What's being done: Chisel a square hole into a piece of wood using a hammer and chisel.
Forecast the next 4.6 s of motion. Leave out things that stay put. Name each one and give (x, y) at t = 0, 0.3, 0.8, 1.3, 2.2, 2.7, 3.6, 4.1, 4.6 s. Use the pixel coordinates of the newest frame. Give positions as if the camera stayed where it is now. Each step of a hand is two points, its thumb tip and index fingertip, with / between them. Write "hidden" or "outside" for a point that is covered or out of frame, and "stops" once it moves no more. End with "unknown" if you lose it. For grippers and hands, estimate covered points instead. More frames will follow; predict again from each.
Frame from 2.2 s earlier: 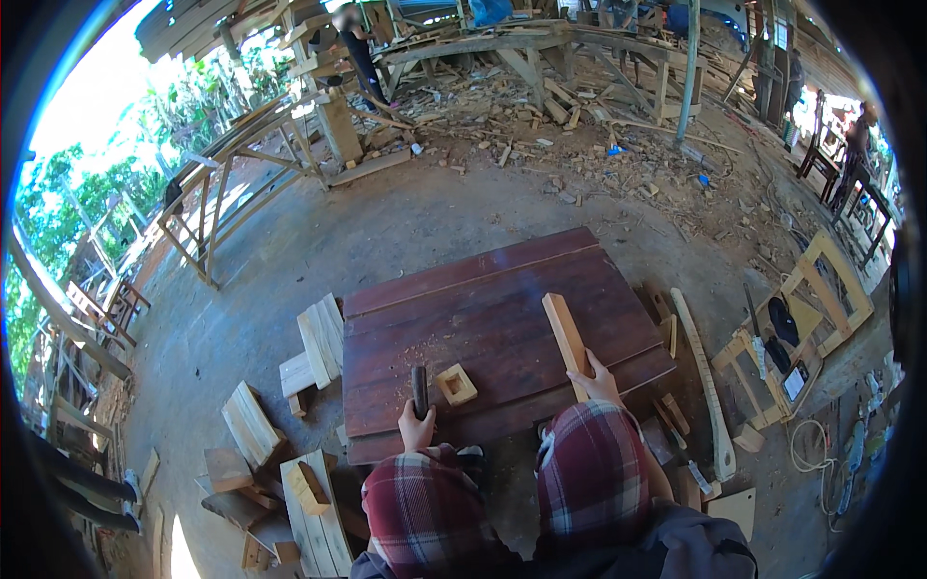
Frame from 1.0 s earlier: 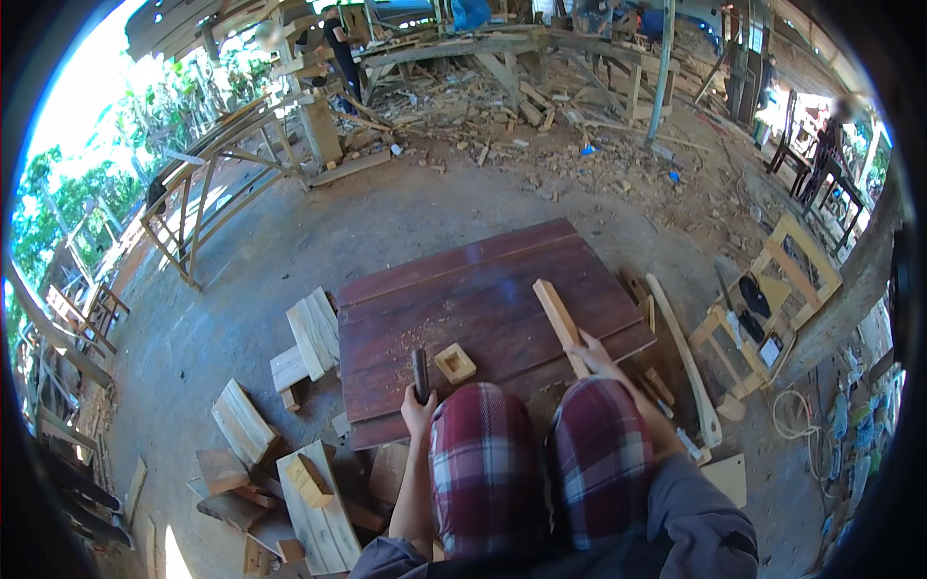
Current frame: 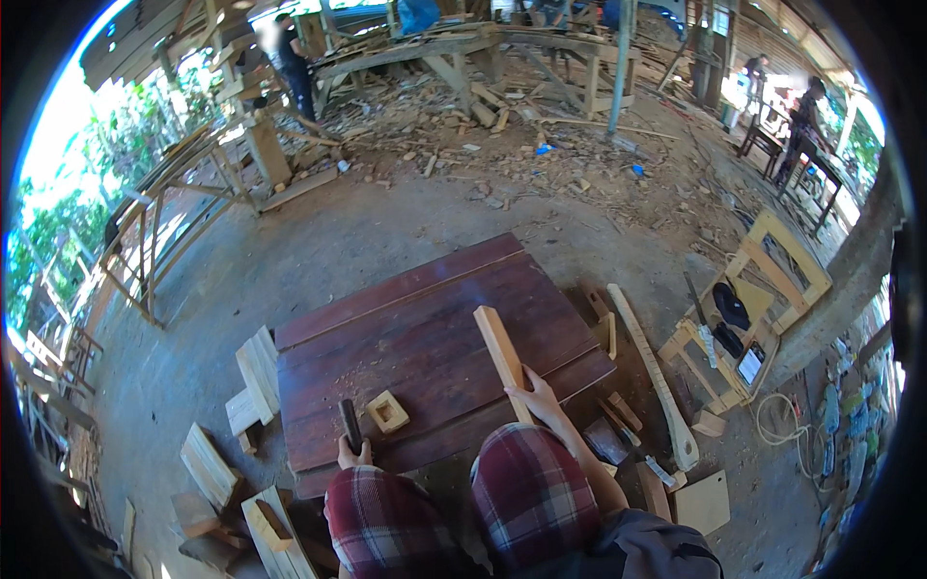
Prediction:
dark-handled chisel: (352, 431) (351, 432) (358, 425) (371, 412) (335, 428) (333, 404) (355, 399) (388, 391) (388, 390)
small wood block with square hole: (387, 413) (387, 413) (387, 413) (391, 411) (350, 398) (327, 389) (405, 412) stops
left hand: (363, 441)/(353, 438) (362, 441)/(354, 443) (389, 436)/(363, 419) (396, 431)/(373, 408) (330, 431)/(326, 417) (346, 415)/(331, 403) (382, 413)/(364, 410) (403, 405)/(389, 396) (400, 404)/(387, 396)

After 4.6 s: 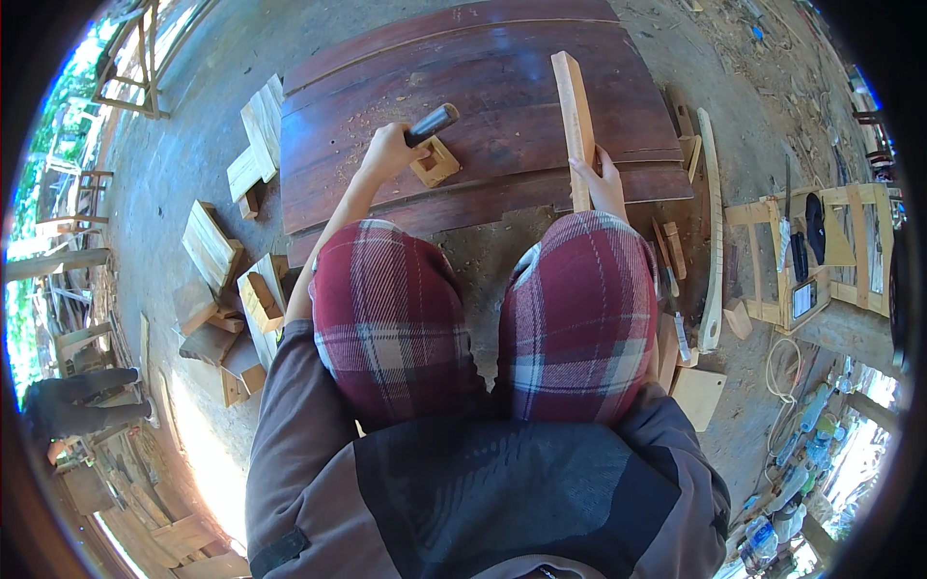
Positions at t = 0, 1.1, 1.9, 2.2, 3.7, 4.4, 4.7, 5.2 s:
dark-handled chisel: (416, 135) (383, 123) (393, 126) (403, 125) (459, 83) (517, 97) (512, 94) (486, 91)
long wooden stick mallet: hidden (576, 127) (581, 130) (578, 131) (597, 143) (595, 148) (595, 147) (591, 141)
small wood block with square hole: (433, 162) (413, 140) (432, 143) (441, 148) (392, 170) stops
left hand: (427, 152)/(413, 141) (403, 137)/(389, 140) (414, 147)/(398, 149) (427, 138)/(399, 145) (476, 68)/(471, 75) (531, 80)/(523, 89) (530, 77)/(520, 87) (501, 73)/(497, 81)

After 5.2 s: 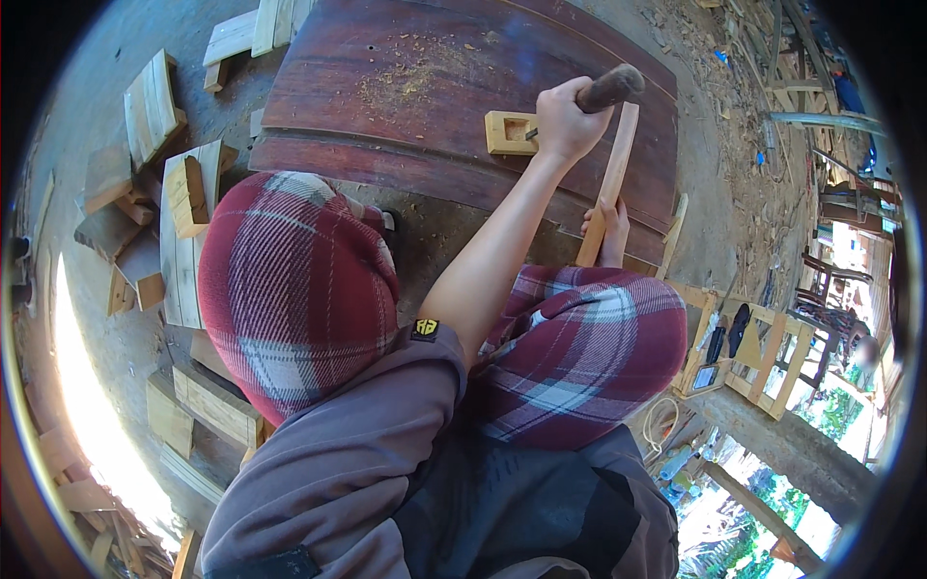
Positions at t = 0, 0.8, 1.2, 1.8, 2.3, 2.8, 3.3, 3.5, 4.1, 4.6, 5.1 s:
dark-handled chisel: (582, 101) (611, 123) (612, 123) (616, 130) (619, 130) (583, 111) (586, 121) (589, 117) (579, 111) (578, 114) (572, 108)
long wooden stick mallet: (611, 184) (751, 200) (728, 183) (691, 174) (708, 182) (674, 170) (672, 164) (678, 163) (673, 156) stops
left hand: (609, 98)/(598, 100) (635, 123)/(622, 123) (635, 125)/(626, 125) (637, 135)/(631, 131) (634, 134)/(631, 130) (604, 116)/(599, 111) (607, 123)/(599, 118) (612, 119)/(604, 115) (606, 111)/(596, 110) (608, 112)/(594, 110) (602, 103)/(586, 108)
right hand: (604, 200)/(603, 194) (709, 231)/(728, 208) (695, 221)/(715, 198) (670, 215)/(691, 197) (672, 217)/(695, 200) (647, 218)/(681, 189) stops

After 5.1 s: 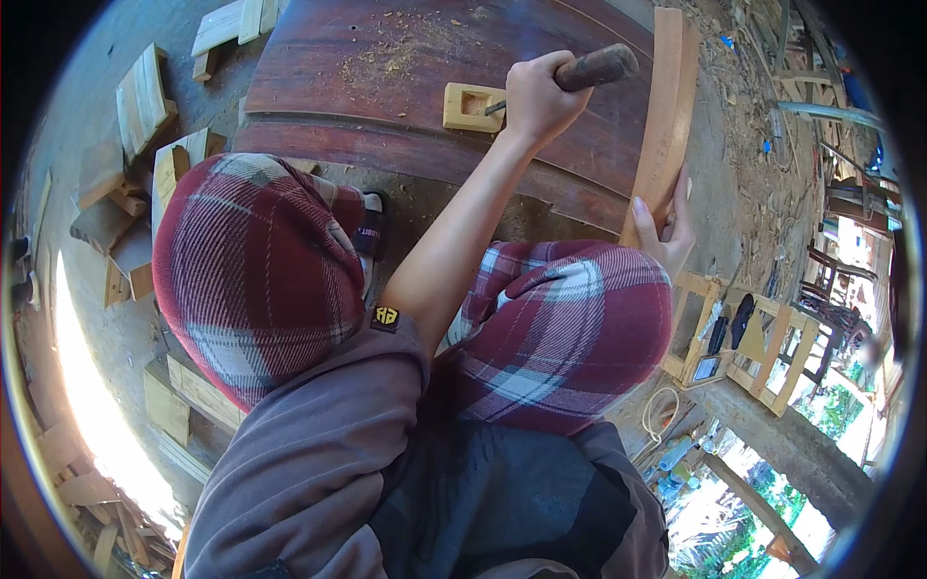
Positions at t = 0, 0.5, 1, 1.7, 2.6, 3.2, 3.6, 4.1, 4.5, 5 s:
dark-handled chisel: (558, 81) (574, 91) (577, 94) (578, 94) (580, 98) (584, 103) (575, 113) (577, 108) (578, 103) (560, 95)
long wooden stick mallet: (668, 127) (668, 134) (676, 140) (668, 134) (675, 140) (693, 146) (660, 140) (693, 141) (734, 170) (645, 123)
left hand: (589, 75)/(572, 80) (599, 89)/(587, 89) (601, 96)/(590, 94) (602, 96)/(593, 93) (602, 100)/(594, 96) (605, 108)/(599, 102) (589, 116)/(585, 111) unknown
right hand: (634, 199)/(678, 166) (638, 203)/(677, 171) (641, 213)/(680, 180) (655, 200)/(684, 171) (654, 198)/(680, 171) (650, 200)/(675, 173) (642, 199)/(671, 170) (665, 207)/(690, 180) (684, 222)/(705, 194) (619, 183)/(641, 163)

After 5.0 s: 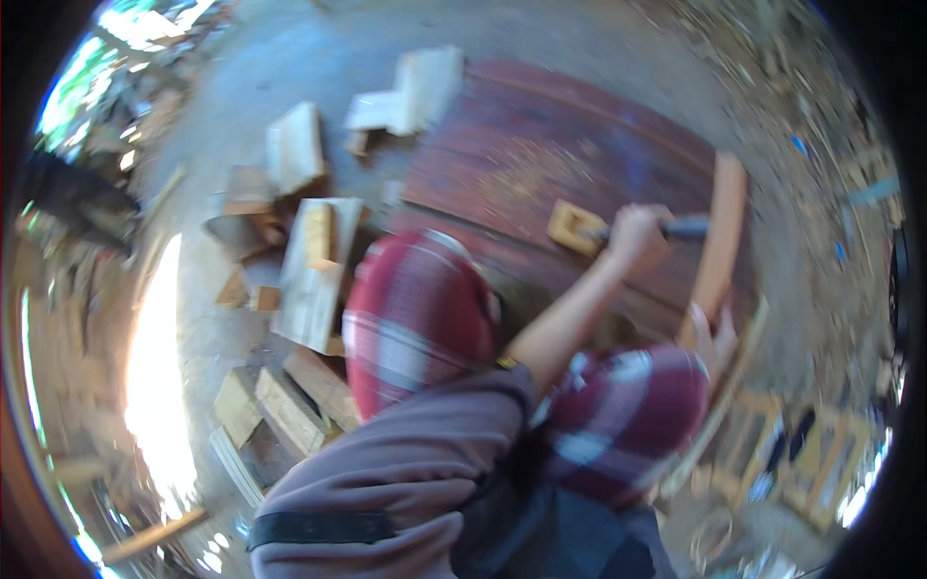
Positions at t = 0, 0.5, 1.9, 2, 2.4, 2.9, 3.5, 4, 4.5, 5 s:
dark-handled chisel: (655, 230) (660, 242) (596, 178) (599, 170) (597, 160) (674, 212) (678, 244) (684, 247) (675, 233) (655, 223)
long wooden stick mallet: (718, 253) (755, 278) (659, 325) (663, 321) (659, 313) (681, 307) (667, 325) (661, 318) stops
left hand: (663, 233)/(663, 226) (672, 251)/(674, 241) (620, 169)/(611, 179) (617, 161)/(607, 172) (619, 162)/(610, 169) (694, 214)/(682, 211) (694, 248)/(692, 234) (699, 255)/(701, 242) (690, 232)/(689, 222) (679, 220)/(671, 217)
right hand: (694, 306)/(715, 289) (729, 321)/(756, 301) (667, 367)/(679, 340) (676, 362)/(683, 338) (683, 348)/(682, 334) (667, 357)/(701, 317) (676, 367)/(689, 332) (670, 362)/(682, 329) (679, 346)/(681, 334) (670, 361)/(681, 325)

